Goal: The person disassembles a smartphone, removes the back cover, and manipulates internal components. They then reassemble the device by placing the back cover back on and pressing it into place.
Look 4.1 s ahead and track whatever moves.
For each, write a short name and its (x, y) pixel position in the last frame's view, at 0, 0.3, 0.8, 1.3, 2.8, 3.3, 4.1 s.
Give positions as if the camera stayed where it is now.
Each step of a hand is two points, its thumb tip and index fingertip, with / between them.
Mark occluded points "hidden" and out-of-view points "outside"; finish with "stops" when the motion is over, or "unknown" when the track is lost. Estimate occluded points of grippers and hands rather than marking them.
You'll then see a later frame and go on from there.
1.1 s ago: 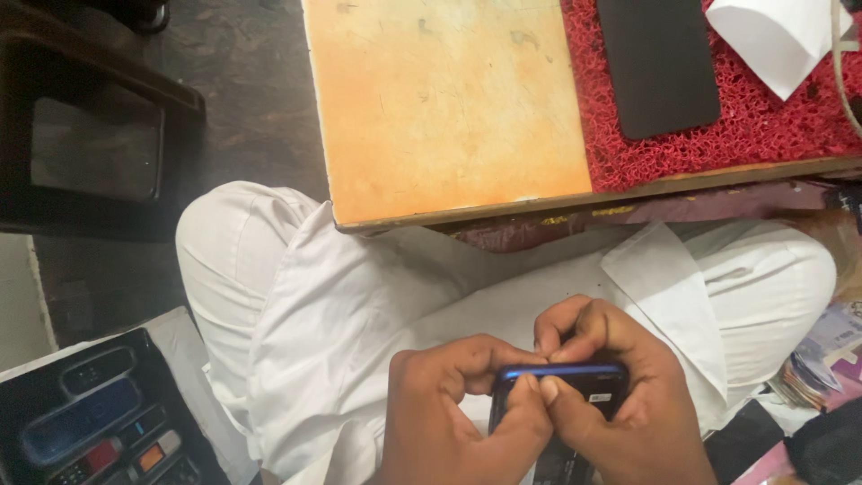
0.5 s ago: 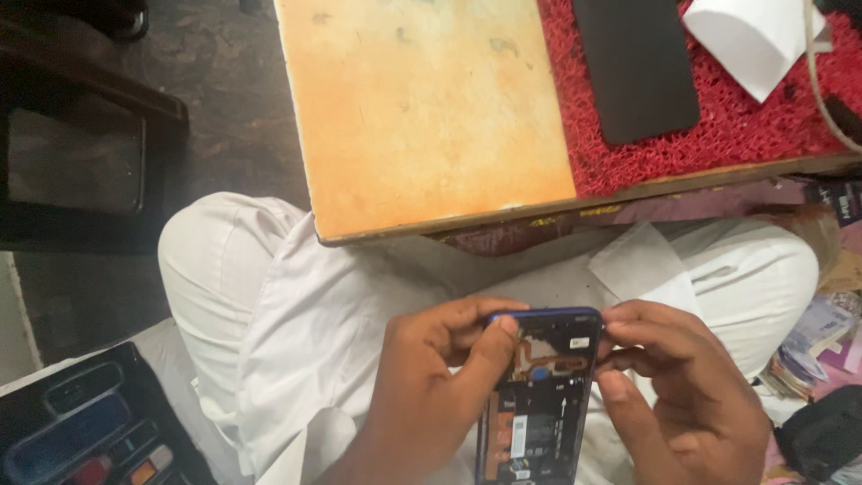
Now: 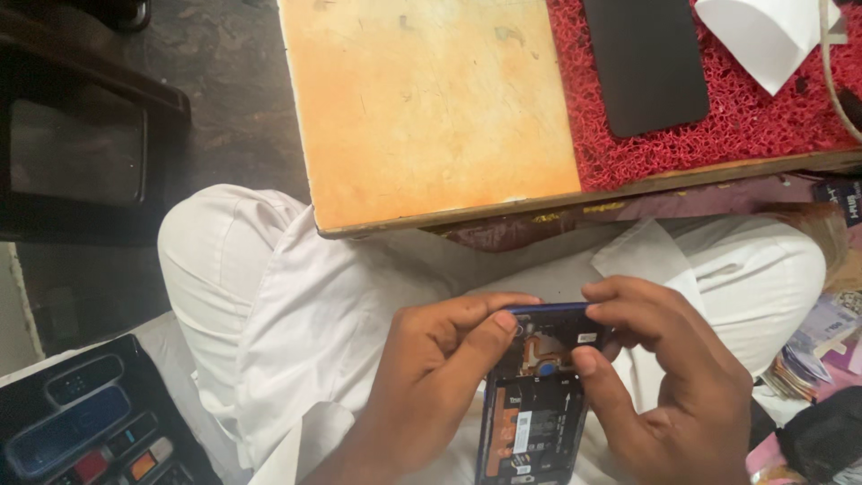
blue smartphone with exposed internals: (537, 401) (537, 404) (535, 406) (538, 407) (547, 402) (548, 405) (554, 407)
left hand: (506, 322)/(540, 316) (503, 323)/(539, 314) (501, 321)/(538, 311) (505, 325)/(536, 314) (513, 328)/(547, 308) (516, 332)/(550, 313) (551, 390)/(558, 303)
right hand: (577, 348)/(596, 311) (556, 357)/(575, 320) (645, 318)/(603, 297) (622, 343)/(608, 312) (626, 347)/(620, 316) (629, 339)/(620, 314) (601, 391)/(613, 376)

